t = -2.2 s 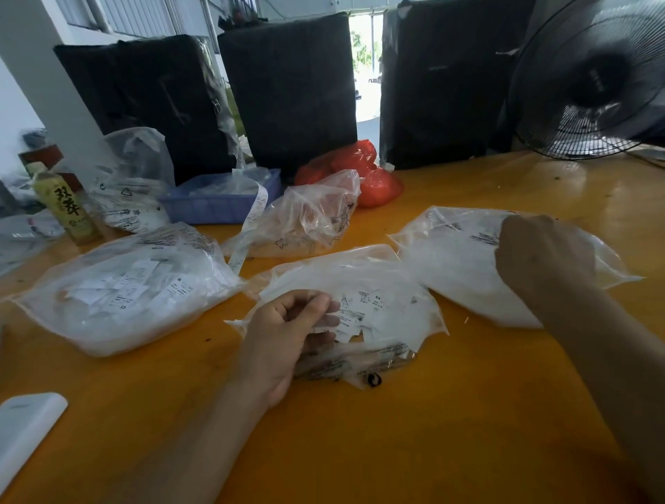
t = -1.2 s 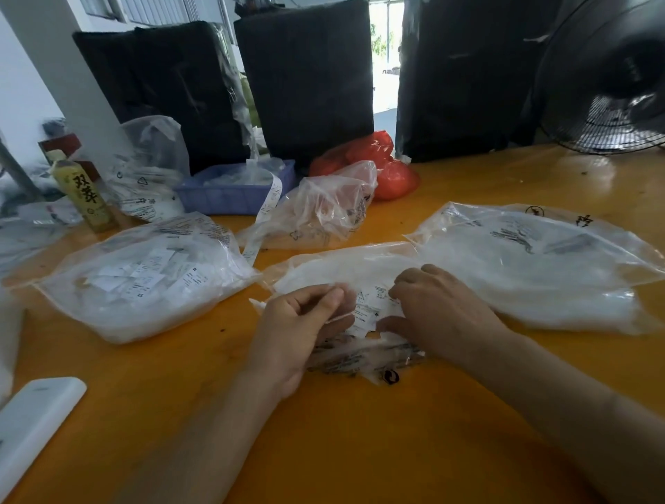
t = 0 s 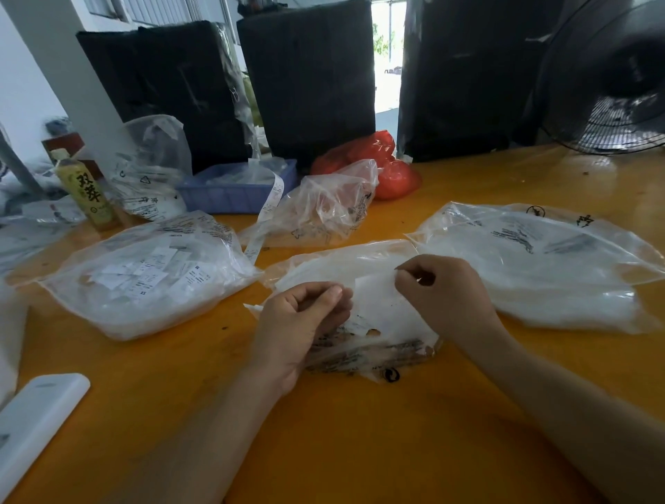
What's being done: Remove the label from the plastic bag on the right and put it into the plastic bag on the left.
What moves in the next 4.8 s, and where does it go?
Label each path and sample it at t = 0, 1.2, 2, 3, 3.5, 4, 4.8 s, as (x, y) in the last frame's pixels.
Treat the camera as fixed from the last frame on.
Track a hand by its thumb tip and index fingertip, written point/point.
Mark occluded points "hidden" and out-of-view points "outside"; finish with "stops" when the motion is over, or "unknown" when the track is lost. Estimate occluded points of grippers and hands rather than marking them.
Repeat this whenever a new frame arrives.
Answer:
white printed label: (376, 293) (378, 265) (370, 275) (364, 297) (356, 305) (351, 287) (227, 285)
left hand: (338, 291)/(343, 286) (352, 299)/(354, 287) (355, 298)/(354, 285) (360, 300)/(360, 289) (355, 294)/(353, 280) (349, 281)/(331, 255) (166, 280)/(157, 282)
right hand: (398, 271)/(394, 282) (393, 268)/(396, 260) (387, 276)/(389, 270) (372, 297)/(365, 283) (366, 297)/(361, 293) (384, 273)/(386, 269) (451, 243)/(449, 249)

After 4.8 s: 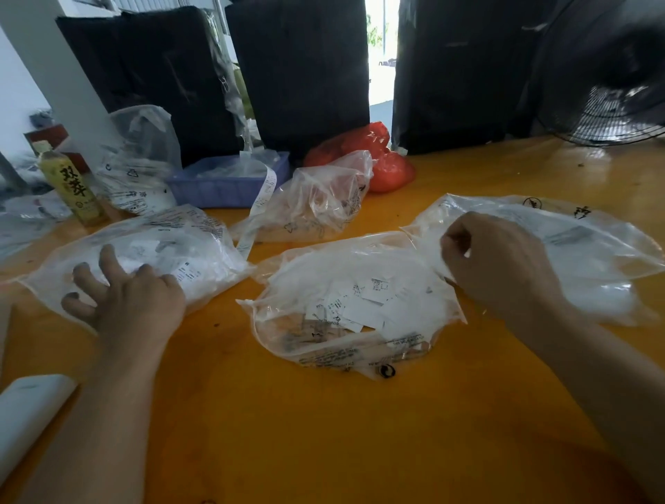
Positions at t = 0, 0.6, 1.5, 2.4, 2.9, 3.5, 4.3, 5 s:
white printed label: (217, 282) (129, 282) stops
white printed label marked XL: hidden hidden hidden (365, 312) (381, 260) (383, 264) (369, 298) (390, 267)
left hand: (154, 276)/(145, 278) (249, 252)/(251, 252) (342, 284)/(347, 283) (323, 277)/(318, 272) (326, 275)/(324, 268) (314, 255)/(336, 263) (348, 294)/(332, 256) (329, 289)/(322, 278)
right hand: (448, 235)/(446, 242) (526, 230)/(512, 245) (368, 274)/(368, 284) (346, 320)/(352, 295) (396, 255)/(391, 273) (397, 257)/(386, 250) (365, 278)/(365, 291) (392, 257)/(394, 226)

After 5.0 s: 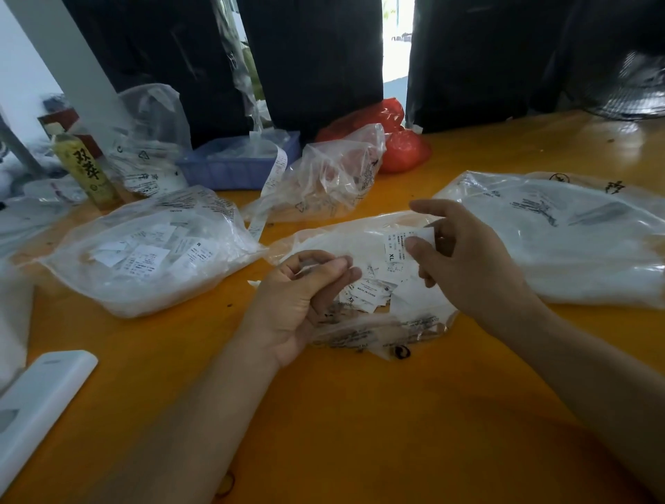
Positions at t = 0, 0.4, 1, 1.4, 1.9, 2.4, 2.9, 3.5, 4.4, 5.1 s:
white printed label marked XL: (406, 246) (392, 245) (386, 248) (384, 252) (381, 253) (367, 277) (341, 270) (348, 257) hidden (158, 248)
left hand: (343, 268)/(336, 258) (340, 260)/(345, 258) (341, 259)/(347, 257) (343, 260)/(348, 257) (344, 260)/(349, 257) (354, 261)/(351, 252) (361, 263)/(362, 249) (333, 257)/(335, 239) (247, 232)/(242, 233) (333, 262)/(336, 260)
right hand: (409, 236)/(410, 203) (401, 243)/(406, 239) (393, 247)/(395, 241) (390, 251)/(394, 249) (389, 253)/(393, 252) (374, 275)/(376, 275) (371, 268)/(373, 277) (387, 255)/(391, 266) (525, 240)/(509, 242) (544, 226)/(534, 217)

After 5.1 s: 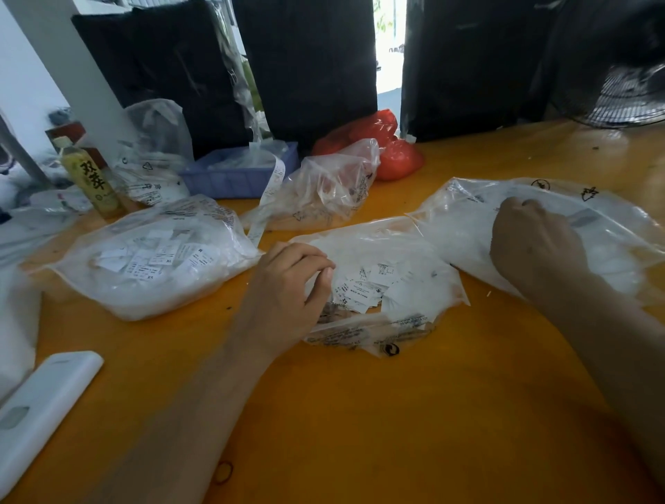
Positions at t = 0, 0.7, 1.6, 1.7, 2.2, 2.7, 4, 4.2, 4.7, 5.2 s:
white printed label marked L: hidden hidden hidden hidden hidden (391, 296) (393, 248) (386, 249) (381, 241) (381, 248)
left hand: (326, 265)/(330, 263) (336, 269)/(341, 270) (362, 266)/(365, 266) (360, 276)/(360, 268) (354, 272)/(356, 269) (334, 265)/(327, 261) (343, 271)/(348, 264) (340, 272)/(343, 264) (351, 276)/(351, 263) (358, 276)/(355, 260)
right hand: (524, 229)/(516, 222) (517, 214)/(512, 206) (386, 258)/(386, 258) (381, 254)/(381, 257) (367, 267)/(371, 279) (390, 268)/(380, 260) (393, 249)/(393, 244) (399, 237)/(397, 243) (393, 241)/(393, 234) (388, 248)/(384, 242)

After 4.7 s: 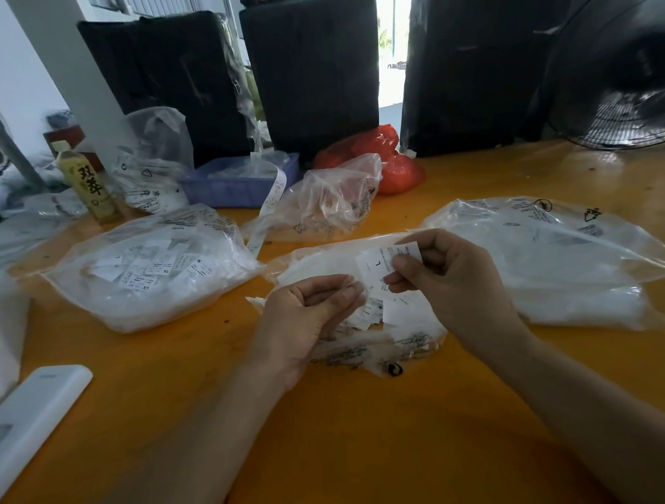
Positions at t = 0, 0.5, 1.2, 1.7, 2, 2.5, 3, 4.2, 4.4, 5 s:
white printed label marked L: (391, 261) (390, 267) (375, 285) (361, 287) (357, 297) (356, 289) (164, 264) (150, 270) stops
left hand: (356, 293)/(356, 280) (363, 294)/(359, 277) (358, 291)/(356, 280) (352, 284)/(348, 274) (354, 285)/(352, 275) (354, 295)/(347, 271) (155, 275)/(162, 262) (353, 288)/(354, 304) (349, 289)/(350, 305) (348, 287)/(356, 301)
right hand: (398, 258)/(398, 251) (393, 265)/(390, 259) (374, 283)/(373, 287) (378, 279)/(374, 275) (378, 281)/(374, 275) (379, 277)/(381, 274) (388, 266)/(381, 268) (543, 257)/(524, 263) (538, 268)/(524, 280) (495, 237)/(504, 251)

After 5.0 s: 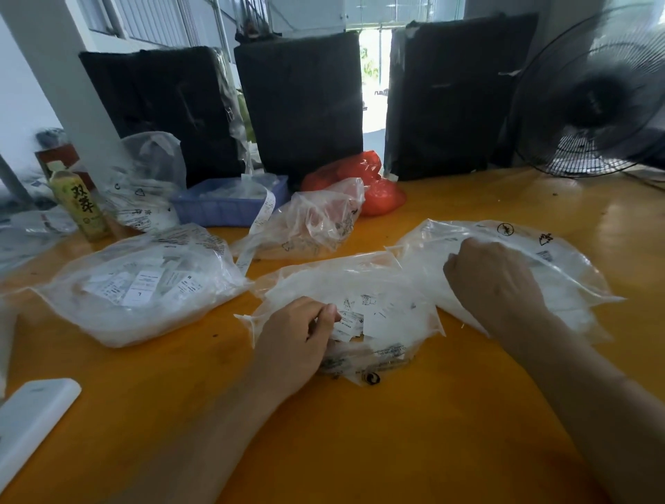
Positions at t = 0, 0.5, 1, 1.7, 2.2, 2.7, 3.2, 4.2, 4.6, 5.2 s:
white printed label: hidden hidden hidden hidden hidden (375, 317) (369, 329) (373, 295) (357, 304) (359, 310)
small clear plastic pouch: hidden hidden hidden (356, 317) (335, 309) (321, 308) (327, 312) (338, 309) stops
left hand: (330, 301)/(338, 314) (337, 310)/(339, 295) (338, 309)/(340, 305) (342, 276)/(353, 278) (321, 291)/(333, 291) (306, 297)/(303, 294) (313, 299)/(316, 295) (324, 300)/(332, 294) (331, 297)/(336, 293) (333, 297)/(338, 295)
right hand: (461, 256)/(470, 269) (457, 268)/(463, 278) (458, 259)/(461, 260) (364, 301)/(357, 288) (523, 262)/(509, 253) (416, 254)/(417, 254) (364, 305)/(367, 314) (374, 284)/(377, 288) (367, 298)/(353, 287) (358, 310)/(356, 276)

